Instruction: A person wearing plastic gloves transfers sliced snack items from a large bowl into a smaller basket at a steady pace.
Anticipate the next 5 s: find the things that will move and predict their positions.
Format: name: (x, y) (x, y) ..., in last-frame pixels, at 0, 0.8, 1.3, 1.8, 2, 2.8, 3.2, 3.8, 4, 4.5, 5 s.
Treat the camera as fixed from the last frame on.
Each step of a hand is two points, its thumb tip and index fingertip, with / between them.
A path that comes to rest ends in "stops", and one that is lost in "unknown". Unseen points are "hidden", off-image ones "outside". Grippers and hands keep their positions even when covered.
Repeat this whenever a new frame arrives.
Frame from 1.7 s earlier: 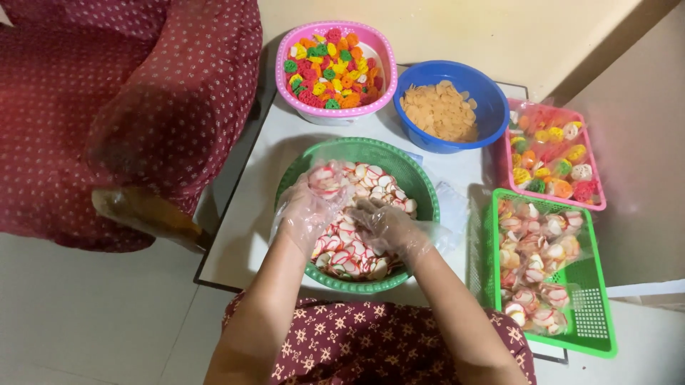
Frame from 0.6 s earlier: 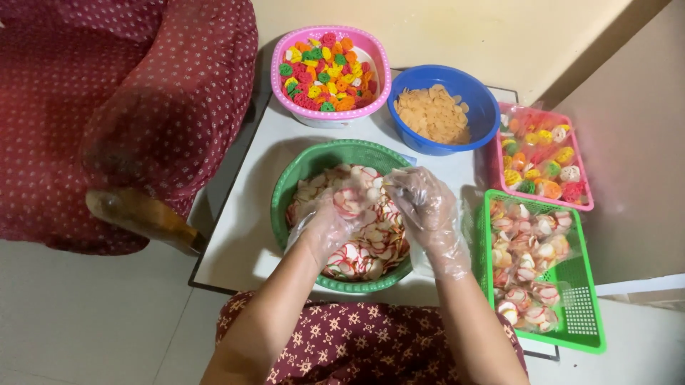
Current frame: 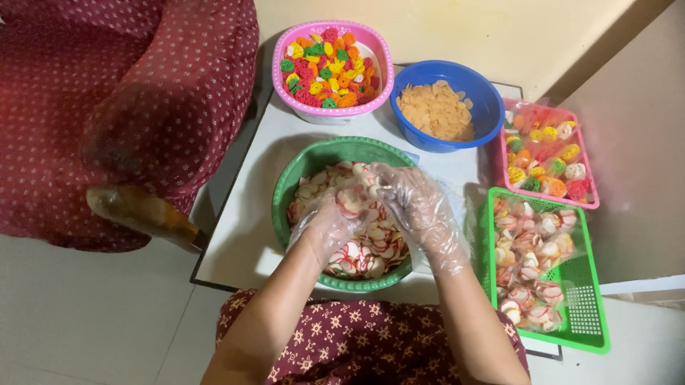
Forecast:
clear plastic bag of red-edged crackers: (352, 200) (314, 179) (334, 187) (357, 205) (359, 207) (316, 180) (320, 182) (332, 188) (335, 188) (338, 192) (355, 205)
left hand: (342, 181)/(345, 185) (300, 166)/(308, 165) (325, 164)/(332, 171) (347, 185)/(350, 191) (349, 190)/(348, 196) (305, 163)/(312, 167) (309, 167)/(318, 166) (317, 166)/(325, 173) (328, 169)/(328, 174) (330, 164)/(339, 177) (340, 187)/(349, 198)
right hand: (378, 191)/(376, 164) (337, 264)/(330, 251) (385, 225)/(380, 215) (398, 200)/(396, 183) (383, 199)/(379, 179) (350, 252)/(346, 237) (351, 247)/(342, 246) (355, 250)/(350, 257) (361, 243)/(360, 251) (383, 225)/(382, 237) (401, 187)/(402, 183)

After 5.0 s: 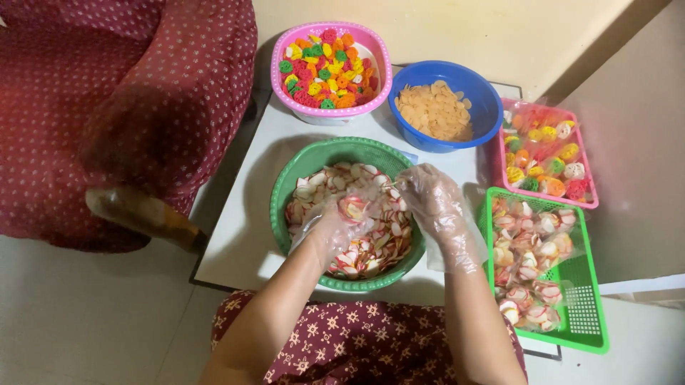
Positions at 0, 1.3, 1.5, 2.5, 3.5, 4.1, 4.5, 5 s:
clear plastic bag of red-edged crackers: (354, 207) (328, 185) (329, 186) (357, 209) (335, 189) (341, 197) (356, 208) (355, 212)
left hand: (339, 189)/(348, 200) (316, 162)/(325, 169) (318, 165)/(325, 172) (345, 199)/(348, 200) (326, 170)/(328, 175) (342, 177)/(349, 180) (348, 193)/(361, 196) (351, 194)/(347, 200)
right hand: (401, 189)/(401, 185) (359, 241)/(362, 233) (359, 239)/(362, 234) (376, 194)/(378, 186) (360, 238)/(364, 236) (379, 220)/(375, 215) (387, 190)/(387, 188) (370, 219)/(373, 205)

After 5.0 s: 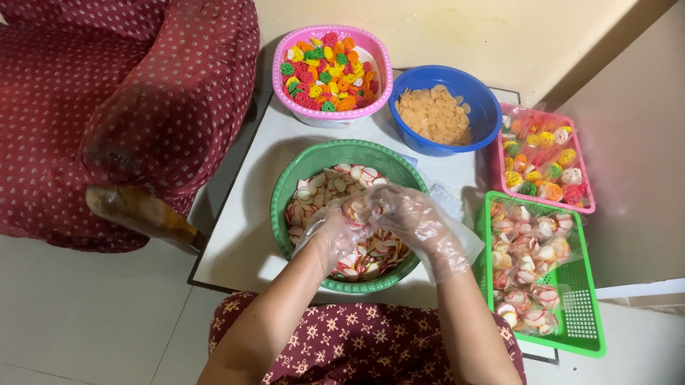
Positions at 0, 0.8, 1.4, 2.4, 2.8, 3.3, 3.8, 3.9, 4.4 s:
clear plastic bag of red-edged crackers: (356, 211) (346, 201) (336, 197) (363, 215) (358, 207) (346, 198) (346, 199) (346, 202) (361, 212)
left hand: (353, 193)/(348, 199) (328, 176)/(352, 187) (317, 178)/(341, 187) (349, 194)/(369, 210) (347, 184)/(357, 202) (331, 183)/(350, 195) (333, 183)/(345, 199) (340, 185)/(349, 196) (352, 196)/(358, 207)
right hand: (371, 217)/(374, 203) (391, 186)/(392, 183) (386, 207)/(385, 212) (383, 203)/(388, 201) (393, 190)/(390, 191) (399, 204)/(392, 206) (373, 212)/(368, 206) (374, 202)/(373, 198) (372, 196)/(379, 198)

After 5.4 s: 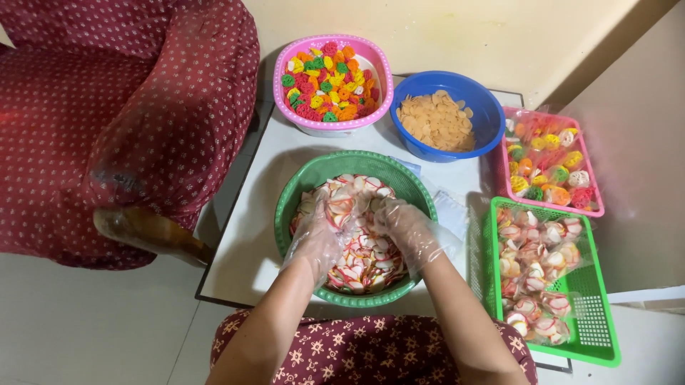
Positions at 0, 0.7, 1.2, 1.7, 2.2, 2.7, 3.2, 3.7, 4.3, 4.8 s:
clear plastic bag of red-edged crackers: (341, 209) (358, 221) (345, 211) (333, 204) (340, 205) (352, 215) (352, 214) (348, 211) (334, 199) (342, 203)
left hand: (327, 189)/(338, 199) (337, 201)/(353, 215) (327, 188)/(342, 203) (307, 188)/(325, 193) (324, 192)/(334, 204) (335, 197)/(354, 209) (339, 197)/(353, 208) (328, 191)/(347, 200) (318, 186)/(323, 193) (328, 191)/(333, 195)
right hand: (381, 219)/(373, 213) (366, 216)/(368, 214) (381, 190)/(385, 185) (370, 237)/(355, 214) (358, 217)/(363, 213) (377, 195)/(382, 195) (389, 192)/(381, 188) (389, 194)/(377, 191) (362, 231)/(351, 216) (368, 219)/(366, 224)

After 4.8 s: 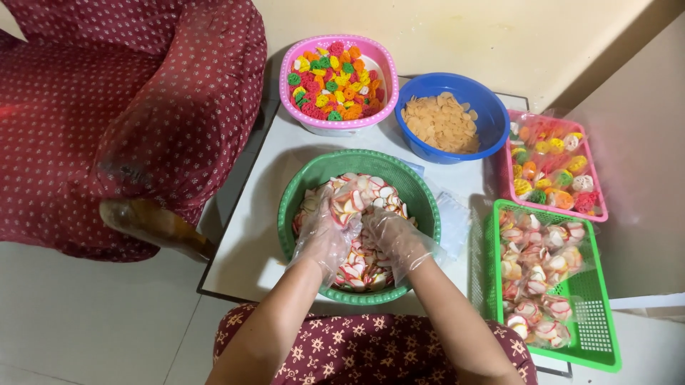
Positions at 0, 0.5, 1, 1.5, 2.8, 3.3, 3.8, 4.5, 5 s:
clear plastic bag of red-edged crackers: (347, 202) (350, 207) (363, 217) (346, 206) (367, 218) (373, 217) (406, 218) (635, 273) (641, 288)
left hand: (332, 190)/(338, 195) (337, 190)/(345, 200) (344, 202)/(361, 215) (322, 189)/(345, 198) (349, 202)/(367, 211) (358, 195)/(370, 210) (387, 191)/(404, 199) (634, 267)/(638, 255) (636, 257)/(633, 259)
right hand: (372, 219)/(369, 224) (374, 244)/(366, 238) (382, 209)/(386, 208) (383, 200)/(386, 197) (389, 205)/(391, 204) (394, 208)/(397, 202) (421, 228)/(423, 224) (648, 277)/(650, 271) (649, 297)/(658, 298)

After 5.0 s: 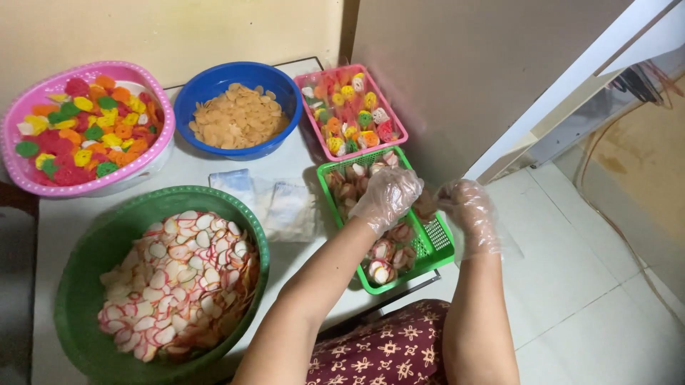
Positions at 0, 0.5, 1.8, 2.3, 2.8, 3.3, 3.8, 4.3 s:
clear plastic bag of red-edged crackers: (424, 203) (412, 211) (379, 234) stops
empty clear plastic bag: hidden hidden hidden (287, 203) (245, 217) (149, 270) (144, 274) (113, 273)
left hand: (407, 181)/(406, 184) (411, 186)/(409, 193) (126, 267)/(126, 257) (66, 303)/(92, 281) (120, 285)/(114, 272) (128, 278)/(122, 271) (130, 266)/(125, 267) (63, 277)/(70, 282)
right hand: (432, 207)/(439, 203) (412, 211)/(417, 210) (283, 219)/(284, 223) (298, 221)/(297, 225) (236, 215)/(250, 206) (140, 266)/(145, 264) (127, 276)/(137, 255) (130, 286)/(128, 259)

